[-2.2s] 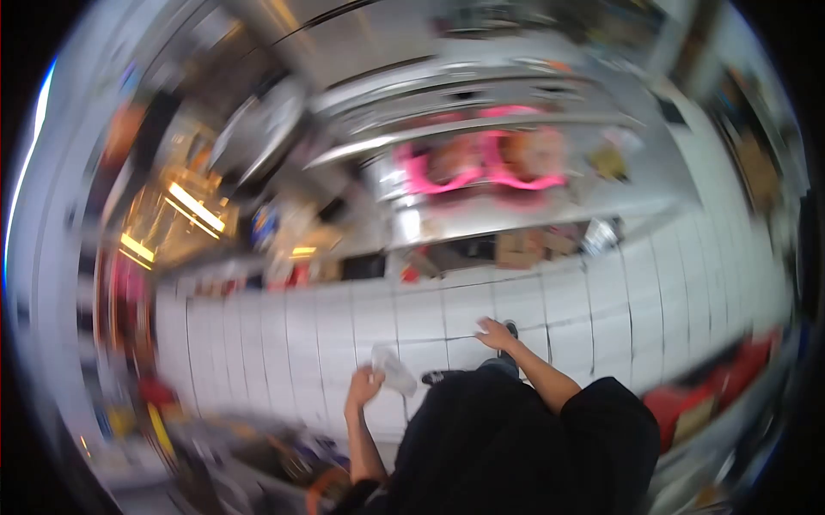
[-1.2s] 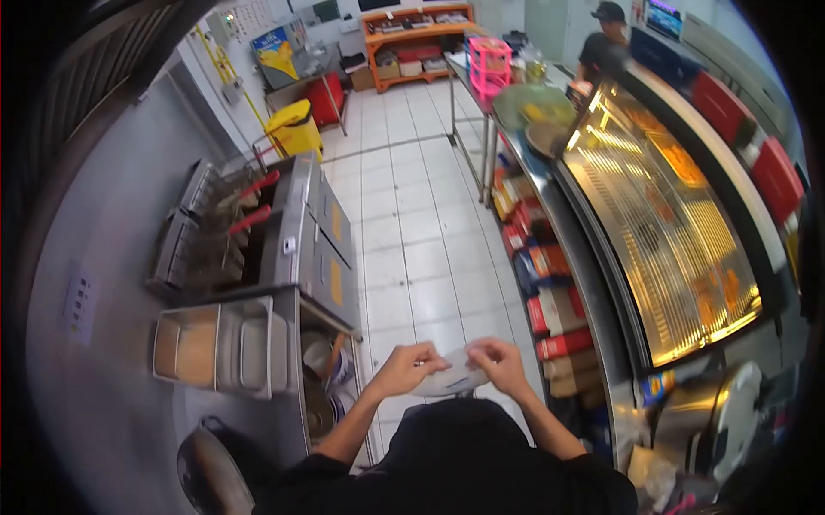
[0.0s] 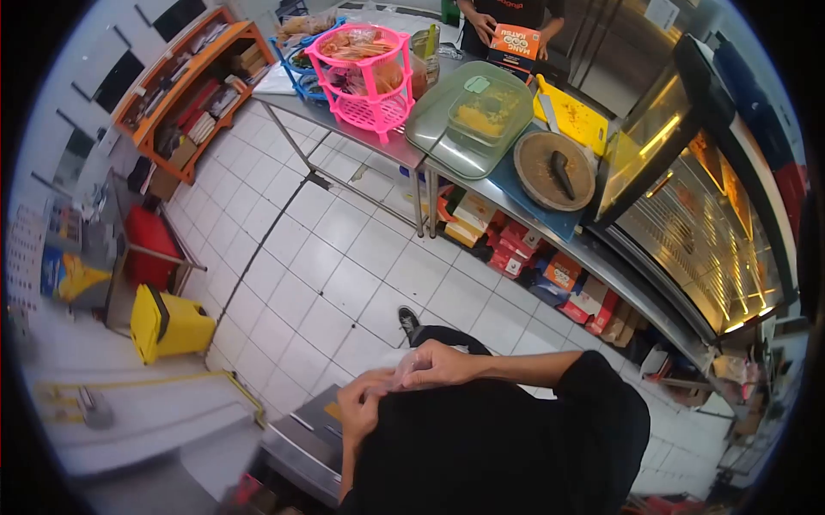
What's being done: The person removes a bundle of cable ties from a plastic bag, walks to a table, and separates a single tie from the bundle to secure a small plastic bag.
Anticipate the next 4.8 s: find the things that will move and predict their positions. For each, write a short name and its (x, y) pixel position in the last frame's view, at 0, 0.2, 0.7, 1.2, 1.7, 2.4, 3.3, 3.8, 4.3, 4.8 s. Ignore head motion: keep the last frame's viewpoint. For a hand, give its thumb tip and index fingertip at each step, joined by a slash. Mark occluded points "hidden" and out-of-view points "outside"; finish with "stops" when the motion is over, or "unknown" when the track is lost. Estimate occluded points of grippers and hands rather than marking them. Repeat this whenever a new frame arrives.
clear plastic bag of cable ties: (397, 370) (315, 327) (173, 216) (137, 173) (116, 142) (106, 140) (84, 148) (78, 165) (88, 179) (91, 177)
left hand: (388, 384)/(388, 385) (311, 352)/(316, 357) (197, 240)/(199, 231) (150, 193)/(153, 183) (128, 150)/(129, 148) (113, 146)/(115, 145) (91, 149)/(90, 152) (86, 167)/(86, 171) (99, 174)/(98, 176) (99, 182)/(96, 186)
right hand: (405, 383)/(403, 386) (320, 336)/(327, 347) (199, 213)/(207, 221) (152, 173)/(160, 167) (125, 144)/(130, 145) (111, 140)/(117, 140) (91, 145)/(94, 142) (88, 161)/(89, 157) (98, 179)/(97, 180) (101, 177)/(98, 181)

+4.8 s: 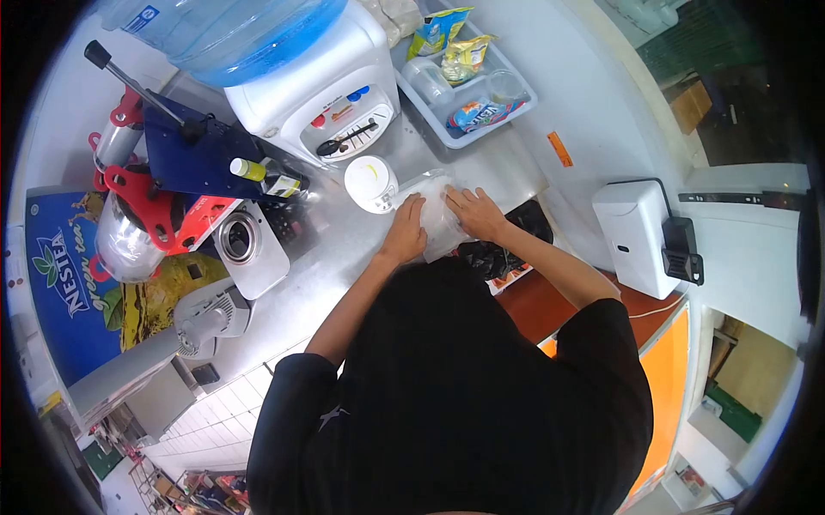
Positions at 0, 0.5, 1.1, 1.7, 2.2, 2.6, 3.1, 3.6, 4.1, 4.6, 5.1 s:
clear plastic bag of cable ties: (434, 216) (437, 213) (433, 214) (433, 212) (442, 206) (442, 205) (438, 197) (438, 197) (438, 197) (438, 197) hidden
bundle of white cable ties: hidden hidden hidden (448, 224) (483, 202) (494, 200) (491, 190) (444, 205) (368, 256) (269, 381) (255, 452)
left hand: (421, 227)/(423, 198) (421, 227)/(421, 199) (413, 252)/(406, 251) (428, 250)/(426, 252) (429, 240)/(428, 242) (455, 252)/(451, 264) (482, 192)/(489, 189) (400, 192)/(422, 185) (303, 272)/(313, 257) (280, 407)/(286, 398) (287, 486)/(290, 486)
right hand: (461, 217)/(448, 197) (463, 216)/(459, 205) (463, 213)/(462, 207) (464, 228)/(466, 218) (502, 211)/(505, 204) (505, 209)/(507, 206) (499, 203)/(495, 203) (448, 218)/(454, 225) (370, 273)/(376, 272) (275, 392)/(283, 385) (263, 456)/(270, 451)

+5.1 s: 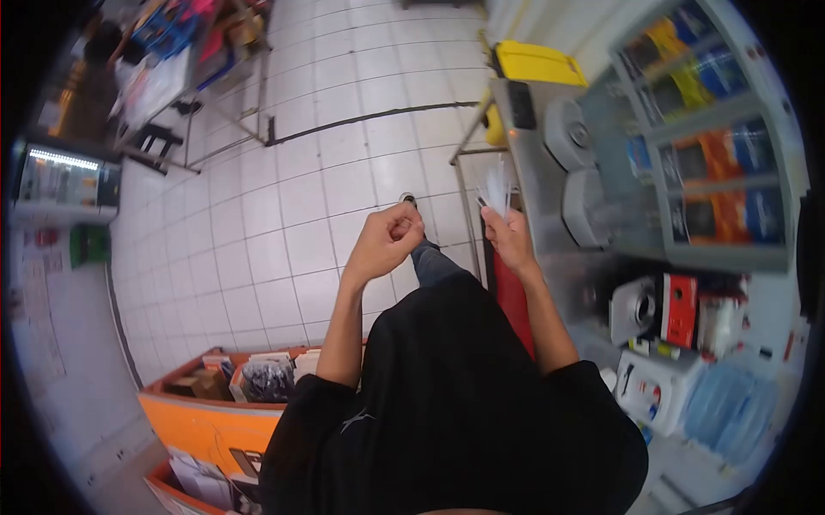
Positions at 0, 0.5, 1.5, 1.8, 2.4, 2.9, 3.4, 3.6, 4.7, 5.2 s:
bundle of white cable ties: (496, 197) (310, 101) (155, 155) (144, 153) (110, 139) (116, 118) (112, 122) (113, 112) (151, 67) (153, 64)
left hand: (421, 222)/(418, 228) (290, 112)/(297, 115) (148, 151)/(158, 149) (142, 145)/(149, 145) (106, 131)/(113, 131) (114, 109)/(116, 113) (109, 116)/(107, 124) (115, 108)/(109, 114) (156, 58)/(151, 59) (152, 55)/(158, 60)
right hand: (486, 208)/(488, 228) (300, 107)/(301, 124) (153, 158)/(157, 163) (143, 162)/(144, 164) (110, 139)/(113, 142) (121, 117)/(117, 121) (116, 116)/(114, 121) (117, 98)/(118, 101) (134, 60)/(134, 57) (138, 39)/(140, 37)

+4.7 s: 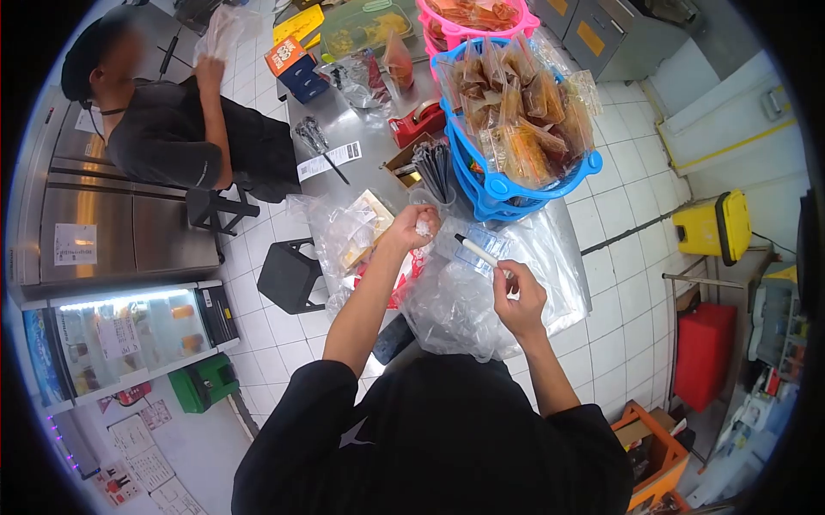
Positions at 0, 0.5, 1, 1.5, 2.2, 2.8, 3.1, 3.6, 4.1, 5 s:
bundle of white cable ties: (424, 225) (424, 216) (423, 207) stops
white marker with black cap: (478, 251) (435, 206) (398, 169) (398, 169) hidden hidden hidden hidden hidden hidden
single white cable tie: hidden hidden hidden hidden (372, 348) (383, 346) (380, 335) (312, 315) hidden hidden
yellow food box in a clear plastic bag: (360, 229) (360, 229) (360, 229) (360, 229) (360, 229) (360, 229) (360, 229) (360, 229) (352, 234) (312, 337)
left hand: (433, 204)/(425, 208) (428, 200)/(447, 213) (389, 303)/(404, 304) (338, 349)/(347, 352) (309, 302)/(317, 297) (334, 289)/(334, 282) (338, 287)/(339, 281) (307, 313)/(319, 311) (351, 259)/(367, 233) (259, 348)/(294, 372)
right hand: (495, 270)/(501, 264) (382, 149)/(387, 142) (423, 227)/(436, 215) (453, 226)/(458, 226) (367, 358)/(368, 358) (375, 356)/(373, 353) (373, 345)/(372, 344) (312, 323)/(312, 322) (349, 226)/(349, 223) (349, 331)/(333, 311)

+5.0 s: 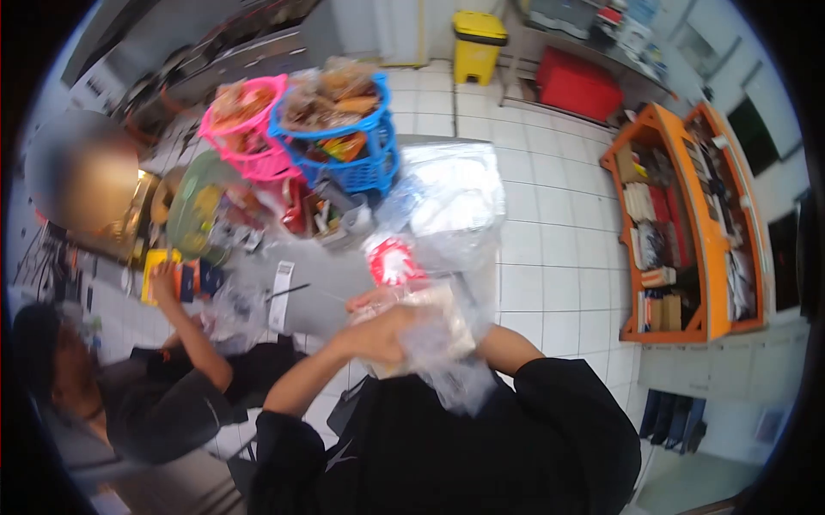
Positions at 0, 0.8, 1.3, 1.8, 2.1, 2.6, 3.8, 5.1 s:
single white cable tie: hidden hidden hidden hidden (434, 259) hidden (404, 256) (409, 253)
yellow food box in a clear plastic bag: (420, 330) (424, 319) (344, 281) (387, 278) (406, 261) (401, 262) stops
left hand: (405, 362)/(442, 329) (424, 285)/(439, 268) (362, 288)/(371, 258) (395, 268)/(396, 239) (398, 260)/(405, 240) (400, 267)/(404, 246) (400, 258)/(397, 252) (406, 255)/(403, 254)
right hand: (420, 261)/(398, 273) (446, 242)/(436, 242) (424, 249)/(418, 256) (474, 320)/(466, 328) (448, 255)/(444, 255) (427, 237)/(427, 240) (406, 256)/(409, 254) (416, 254)/(412, 252)

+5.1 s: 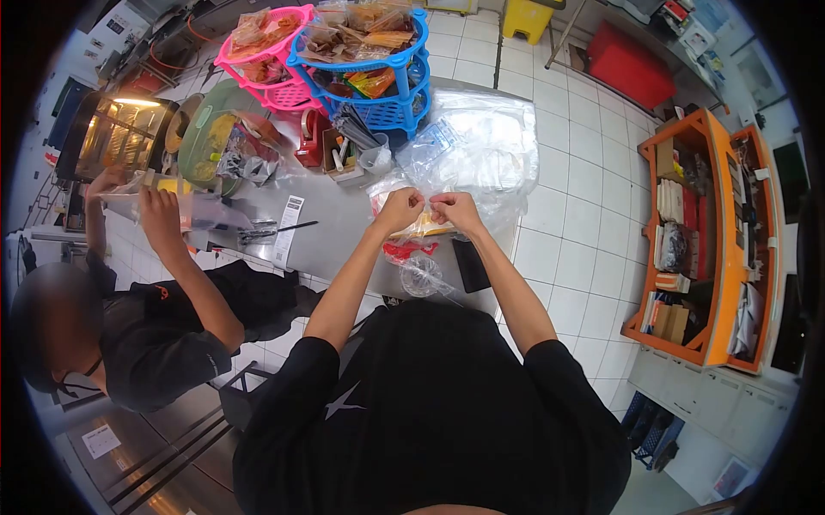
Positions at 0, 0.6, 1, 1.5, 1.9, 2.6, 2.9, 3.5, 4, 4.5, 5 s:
single white cable tie: (427, 202) (426, 202) (426, 203) (425, 201) (425, 202) (425, 208) (426, 211) (415, 225) hidden hidden hidden
yellow food box in a clear plastic bag: (415, 214) (414, 216) (413, 216) (413, 216) (412, 217) (411, 217) (413, 213) (414, 212) (359, 204) (354, 248) (354, 245)
left hand: (422, 204)/(419, 202) (422, 205)/(420, 203) (421, 204)/(420, 203) (421, 204)/(420, 202) (422, 204)/(420, 202) (425, 210)/(418, 205) (422, 197)/(421, 185) (418, 208)/(419, 195) (343, 217)/(346, 208) (350, 253)/(337, 245) (399, 265)/(397, 260)
right hand: (433, 204)/(430, 201) (433, 205)/(430, 202) (433, 206)/(429, 204) (431, 205)/(427, 203) (431, 205)/(428, 203) (430, 213)/(431, 212) (428, 220)/(432, 221) (413, 231)/(420, 230) (461, 303)/(465, 301) (461, 303)/(465, 302) (452, 290)/(456, 280)

